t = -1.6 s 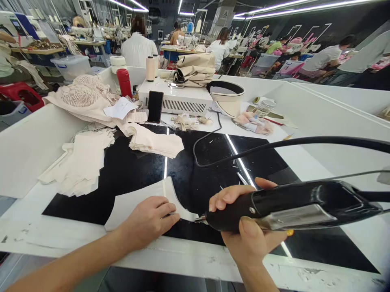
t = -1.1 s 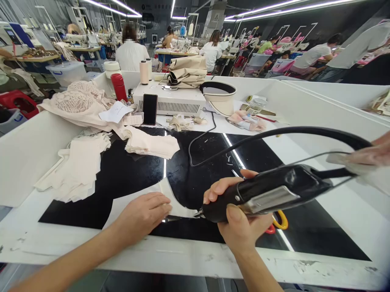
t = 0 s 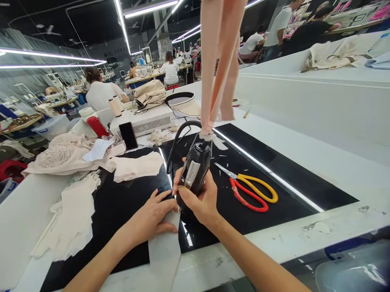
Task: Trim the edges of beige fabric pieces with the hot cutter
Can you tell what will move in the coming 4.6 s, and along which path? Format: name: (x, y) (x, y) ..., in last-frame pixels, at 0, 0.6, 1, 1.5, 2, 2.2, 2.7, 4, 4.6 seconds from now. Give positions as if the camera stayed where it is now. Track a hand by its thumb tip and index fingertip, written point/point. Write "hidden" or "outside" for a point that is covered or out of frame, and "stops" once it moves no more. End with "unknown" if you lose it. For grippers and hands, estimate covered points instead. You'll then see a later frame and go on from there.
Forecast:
black handheld hot cutter: (195, 168) (191, 167) (196, 169) (195, 178) (192, 180) (193, 177) (194, 178) (198, 185) (204, 181)
beige fabric piece: (165, 243) (162, 244) (164, 247) (167, 250) (168, 251) (168, 251) (166, 252) (159, 239) (158, 243)
left hand: (176, 231)/(179, 213) (173, 231)/(172, 215) (176, 233)/(176, 215) (178, 235)/(181, 212) (178, 232)/(182, 209) (178, 233)/(183, 207) (171, 235)/(171, 214) (161, 212)/(171, 210) (163, 217)/(170, 214)
right hand: (175, 184)/(183, 172) (173, 183)/(181, 172) (174, 183)/(183, 170) (175, 193)/(184, 168) (173, 196)/(180, 171) (174, 193)/(182, 168) (174, 195)/(181, 170) (178, 202)/(183, 173) (182, 196)/(186, 169)

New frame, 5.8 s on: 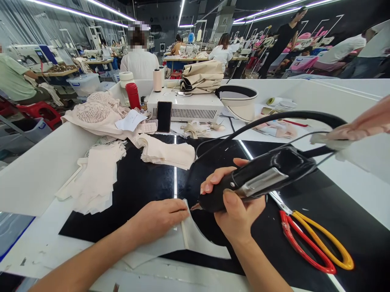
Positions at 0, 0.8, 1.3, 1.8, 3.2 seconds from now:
black handheld hot cutter: (259, 178) (275, 192) (269, 198) hidden (314, 235)
beige fabric piece: (172, 239) (170, 238) (171, 239) (177, 233) (161, 228)
left hand: (179, 215)/(190, 216) (178, 215)/(186, 219) (175, 215)/(186, 220) (184, 218)/(190, 216) (187, 238)/(194, 242)
right hand: (222, 186)/(233, 163) (232, 200)/(243, 172) (226, 200)/(238, 176) unknown

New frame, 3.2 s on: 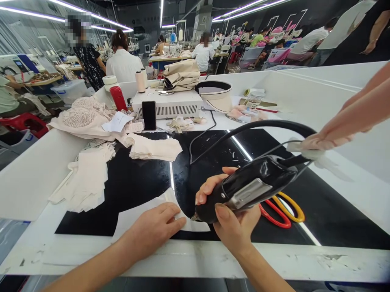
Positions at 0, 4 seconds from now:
black handheld hot cutter: (249, 188) (246, 153)
beige fabric piece: (152, 214) (145, 195)
left hand: (175, 219)/(182, 222) (140, 167)/(137, 177)
right hand: (214, 198)/(225, 172) (147, 187)/(148, 178)

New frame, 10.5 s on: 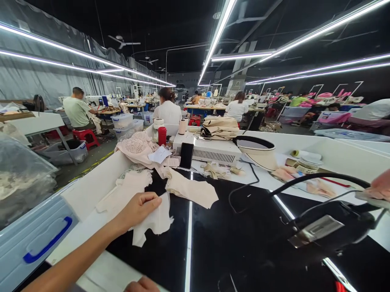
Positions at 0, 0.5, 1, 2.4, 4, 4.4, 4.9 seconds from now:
black handheld hot cutter: (323, 227) (323, 227) (323, 227) (323, 227) (323, 227) (329, 236) (299, 244)
beige fabric piece: (154, 217) (167, 241) (174, 251) (176, 236) (173, 236) (176, 237) (180, 240)
left hand: (164, 197)/(154, 210) (178, 220)/(167, 234) (184, 224)/(175, 237) (198, 268)/(200, 257) (201, 266)/(199, 274) (205, 268)/(207, 278) (208, 272)/(208, 282)

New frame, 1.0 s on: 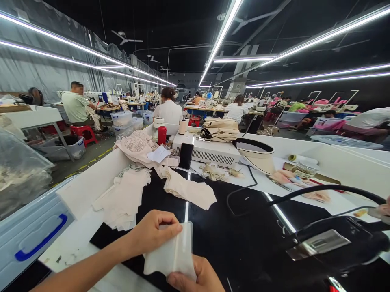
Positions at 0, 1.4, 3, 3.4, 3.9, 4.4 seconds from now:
black handheld hot cutter: (329, 243) (329, 243) (329, 243) (334, 244) (305, 253) (291, 256)
beige fabric piece: (172, 253) (173, 237) (171, 237) (174, 238) (177, 241) (178, 240)
left hand: (183, 226)/(173, 238) (195, 270)/(198, 259) (198, 268)/(195, 277) (202, 270)/(204, 281) (205, 274)/(205, 284) (205, 275)/(206, 284)
right hand: (166, 274)/(176, 284) (217, 249)/(198, 235) outside (282, 264)/(325, 229) (252, 242)/(278, 229) (249, 253)/(270, 229)

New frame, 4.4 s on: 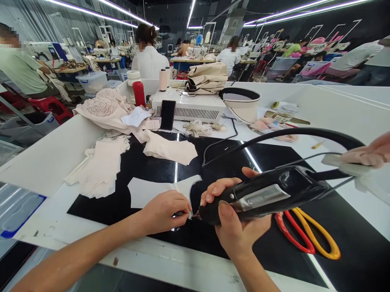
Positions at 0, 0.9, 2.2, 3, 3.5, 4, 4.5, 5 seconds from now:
black handheld hot cutter: (263, 195) (264, 197) (267, 192) (261, 193) (265, 192) (253, 190) (296, 204) (282, 182)
beige fabric piece: (162, 193) (162, 194) (163, 195) (162, 194) (162, 194) (162, 194) (161, 206) (156, 209)
left hand: (186, 213)/(186, 219) (187, 209)/(191, 214) (181, 210)/(189, 216) (181, 211)/(189, 217) (179, 211)/(189, 217) (176, 207)/(189, 212) (165, 223)/(180, 235) (195, 215)/(198, 218)
right hand: (219, 195)/(244, 170) (216, 198)/(241, 172) (218, 193)/(244, 170) (215, 193)/(241, 171) (217, 190)/(244, 170) (211, 187)/(237, 168) (235, 197)/(264, 174) (238, 179)/(267, 164)

